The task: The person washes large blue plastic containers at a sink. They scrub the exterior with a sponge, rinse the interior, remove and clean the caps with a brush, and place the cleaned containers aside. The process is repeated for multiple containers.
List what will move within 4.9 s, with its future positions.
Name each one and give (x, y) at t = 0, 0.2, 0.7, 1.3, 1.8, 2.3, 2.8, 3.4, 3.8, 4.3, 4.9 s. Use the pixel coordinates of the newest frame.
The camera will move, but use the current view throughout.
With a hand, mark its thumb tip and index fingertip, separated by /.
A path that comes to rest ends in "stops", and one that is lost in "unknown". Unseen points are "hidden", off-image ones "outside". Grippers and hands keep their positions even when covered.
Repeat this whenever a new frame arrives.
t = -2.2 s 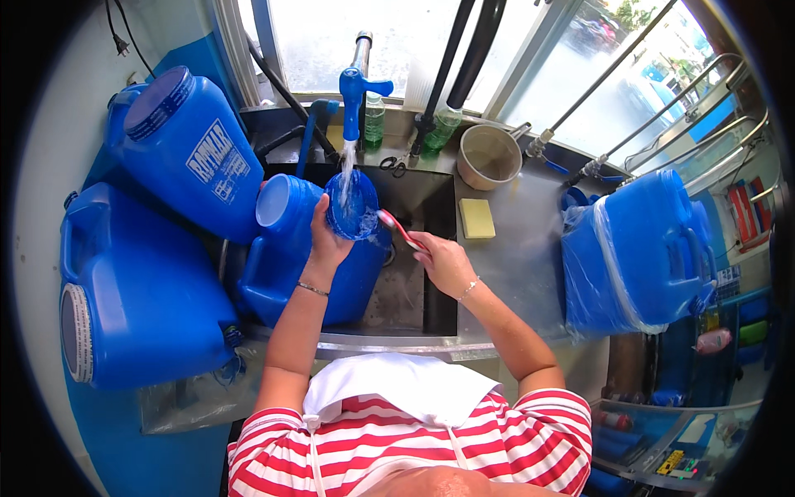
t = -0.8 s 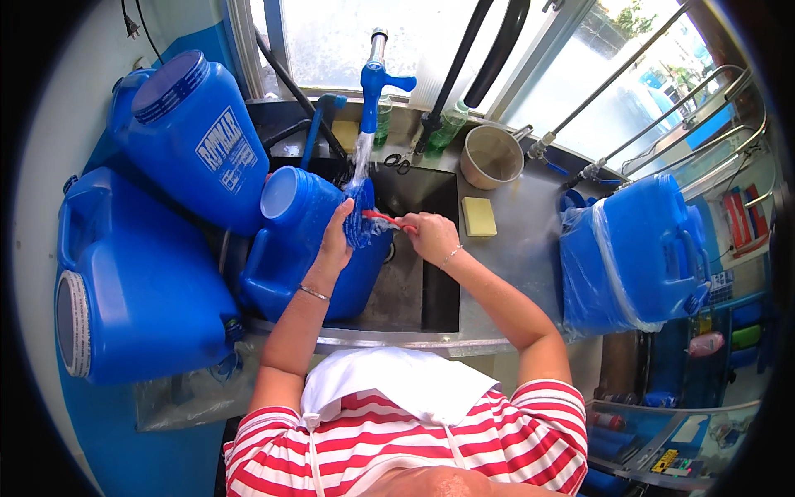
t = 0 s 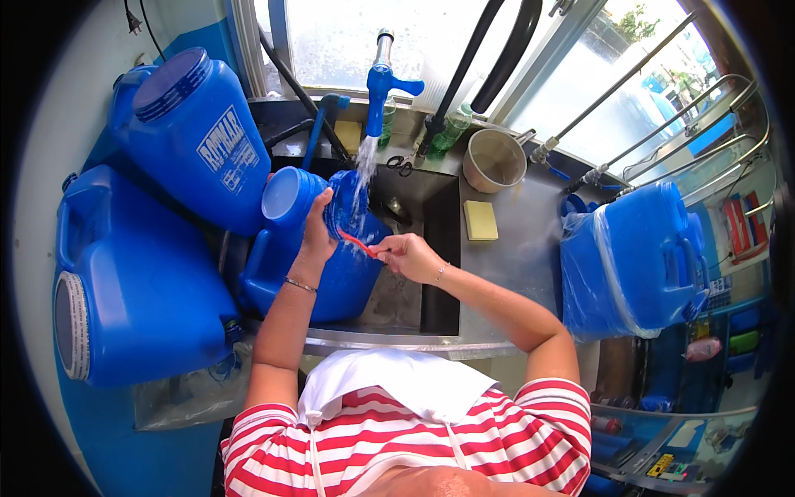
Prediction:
large blue screw lid: (345, 206) (371, 224) (346, 208) (359, 212) (386, 215) (360, 213) (386, 224) (347, 219) (358, 216) (374, 223) (382, 220)
red and white brush: (360, 245) (395, 216) (358, 247) (390, 191) (407, 255) (441, 166) (494, 171) stops
left hand: (327, 190)/(344, 187) (362, 211)/(373, 210) (325, 193)/(345, 190) (336, 193)/(361, 191) (398, 236)/(374, 195) (319, 202)/(365, 191) (387, 224)/(386, 203) (307, 212)/(313, 207) (326, 213)/(332, 209) (353, 223)/(358, 220) (343, 218)/(358, 214)
right hand: (385, 251)/(378, 247) (417, 209)/(417, 214) (376, 260)/(372, 264) (411, 202)/(400, 194) (423, 255)/(413, 259) (457, 188)/(451, 178) (393, 194)/(391, 195) (376, 199)/(370, 193) (390, 216)/(386, 219) (402, 227)/(398, 228) (416, 230)/(412, 222)

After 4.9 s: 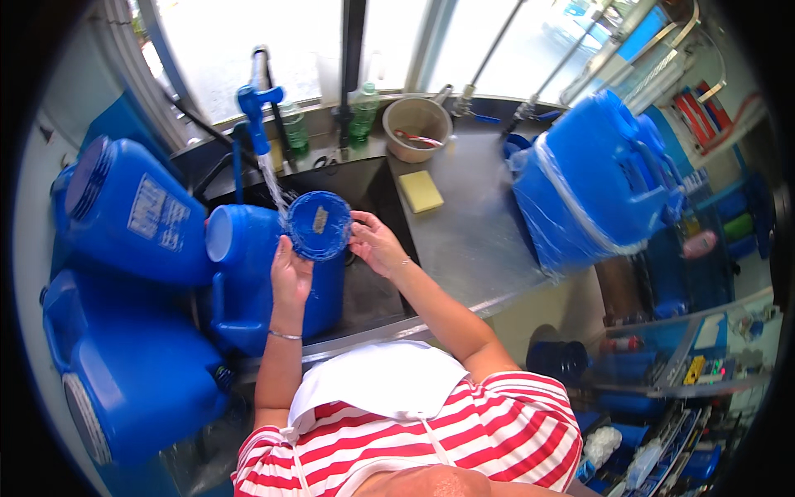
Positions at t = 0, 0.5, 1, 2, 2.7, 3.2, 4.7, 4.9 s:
large blue screw lid: (319, 225) (312, 234) (321, 229) (307, 225) (301, 232) (333, 196) (363, 224) (395, 209)
left hand: (282, 237)/(296, 227) (289, 248)/(304, 236) (302, 246)/(301, 243) (283, 246)/(288, 234) (279, 254)/(284, 241) (317, 259)/(321, 263) (312, 220)/(316, 220) (299, 221)/(294, 223)
right hand: (355, 223)/(350, 216) (336, 229)/(325, 229) (354, 227)/(346, 229) (332, 232)/(335, 202) (322, 240)/(325, 203) (353, 212)/(334, 190) (384, 231)/(393, 202) (420, 214)/(427, 190)

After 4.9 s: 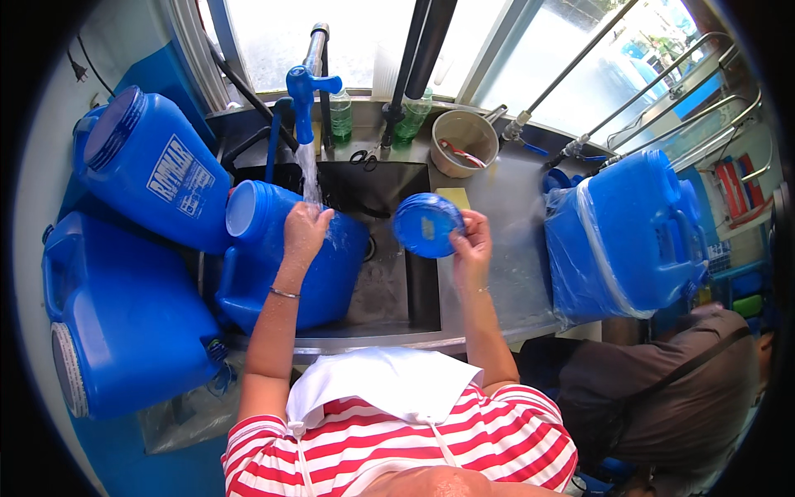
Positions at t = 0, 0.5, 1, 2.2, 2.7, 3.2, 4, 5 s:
large blue screw lid: (429, 225) (514, 198) (517, 205) stops
yellow sponge with green backing: (455, 196) (455, 196) (386, 175) (275, 224) (317, 210) (273, 228) hidden hidden
plain blue plastic jug: (288, 261) (288, 261) (310, 255) (329, 245) (288, 251) (299, 245) (305, 260) (292, 248)
left hand: (326, 211)/(320, 212) (234, 217)/(230, 212) (298, 239)/(280, 241) (334, 221)/(315, 210) (241, 225)/(238, 237) (255, 228)/(250, 235) (302, 209)/(282, 170) (277, 209)/(265, 211)
right hand: (451, 234)/(463, 211) (505, 208)/(507, 190) (393, 197)/(394, 174) (294, 258)/(277, 234) (325, 203)/(324, 196) (277, 253)/(273, 230) (297, 250)/(295, 244) (358, 216)/(358, 208)

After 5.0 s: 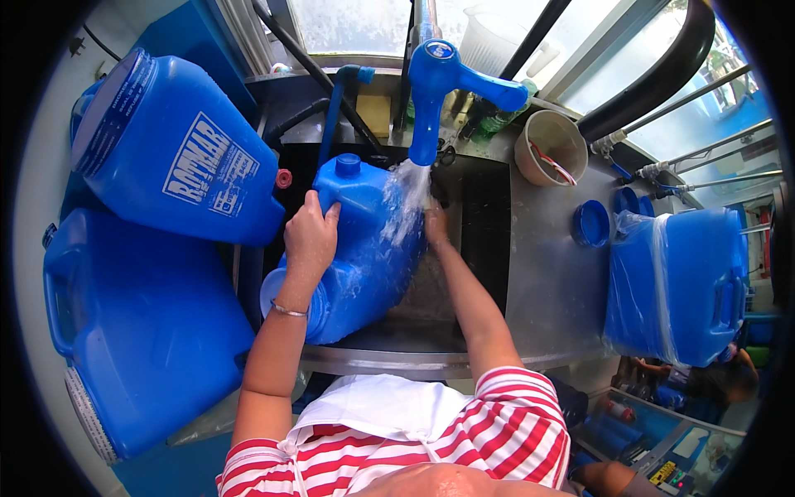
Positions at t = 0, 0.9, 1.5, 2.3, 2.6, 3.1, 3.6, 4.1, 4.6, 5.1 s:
yellow sponge with green backing: hidden (373, 186) (456, 245) (449, 137) stops
plain blue plastic jug: (350, 248) (363, 271) (368, 259) (369, 269) (367, 275) (362, 268) (358, 274) (351, 273) (359, 279) (364, 273)
small blue screw cap: (348, 165) hidden hidden hidden hidden (418, 214) (418, 224) (412, 239) (395, 206) (420, 223)
left hand: (335, 201)/(319, 202) (373, 251)/(355, 235) (377, 232)/(358, 218) (367, 252)/(352, 232) (382, 247)/(367, 235) (381, 252)/(366, 236) (384, 251)/(369, 236) (370, 255)/(355, 240) (389, 259)/(376, 242) (384, 254)/(370, 240)
right hand: (420, 206)/(419, 197) (388, 180)/(373, 185) (460, 214)/(443, 230) (397, 155)/(407, 140) (377, 166)/(365, 175) (390, 214)/(418, 197) (397, 226)/(403, 196) (423, 229)/(407, 220) (407, 186)/(378, 188) (431, 230)/(410, 213)

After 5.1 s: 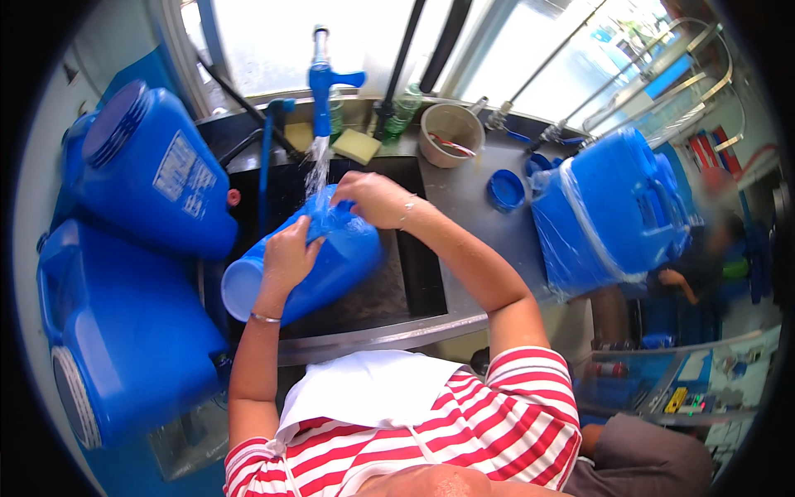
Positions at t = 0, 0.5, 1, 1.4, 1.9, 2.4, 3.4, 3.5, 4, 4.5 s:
plain blue plastic jug: (308, 258) (317, 255) (327, 248) (333, 241) (349, 248) (353, 251) (347, 249) (345, 247) (346, 247) (358, 242)
small blue screw cap: (344, 206) (368, 221) (393, 219) (397, 255) (402, 301) stops
translucent inner lid: (244, 290) (244, 290) (244, 290) (244, 290) (327, 180) (318, 163) (495, 178) (506, 174) (514, 165) (515, 167)
left hand: (321, 240)/(308, 230) (336, 244)/(326, 229) (359, 241)/(351, 224) (375, 236)/(379, 219) (368, 269)/(375, 264) (378, 271)/(381, 267) (370, 266)/(376, 270) (368, 266)/(374, 270) (371, 265)/(378, 267) (377, 249)/(392, 231)
right hand: (354, 212)/(335, 201) (349, 206)/(376, 218) (386, 218)/(393, 215) (366, 210)/(364, 196) (314, 218)/(314, 194) (316, 183)/(329, 179) (485, 188)/(488, 184) (493, 184)/(498, 181) (503, 181)/(502, 171) (403, 215)/(399, 205)

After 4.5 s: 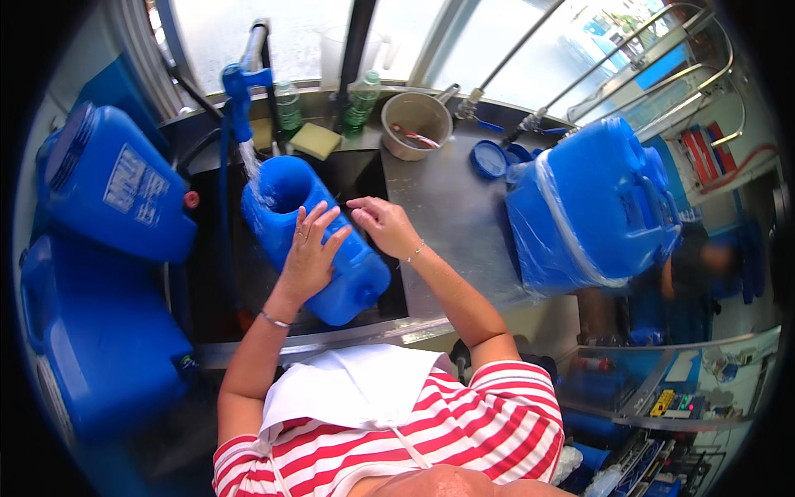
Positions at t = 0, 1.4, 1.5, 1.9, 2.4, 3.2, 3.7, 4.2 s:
plain blue plastic jug: (313, 242) (358, 248) (358, 248) (358, 248) (358, 248) (363, 242) stops
blue faucet handle: (252, 78) (252, 78) (252, 78) (231, 94) (230, 87) stops
left hand: (328, 251)/(341, 233) (205, 202)/(190, 183) (196, 160)/(173, 130) (162, 130)/(193, 118) (380, 243)/(384, 244) (398, 262)/(404, 262) stops
right hand: (357, 214)/(354, 202) (534, 117)/(551, 130) (534, 118)/(552, 130) (532, 123)/(552, 129) (525, 130)/(544, 132) (521, 131)/(534, 135) (523, 131)/(540, 139) (502, 124)/(532, 125)

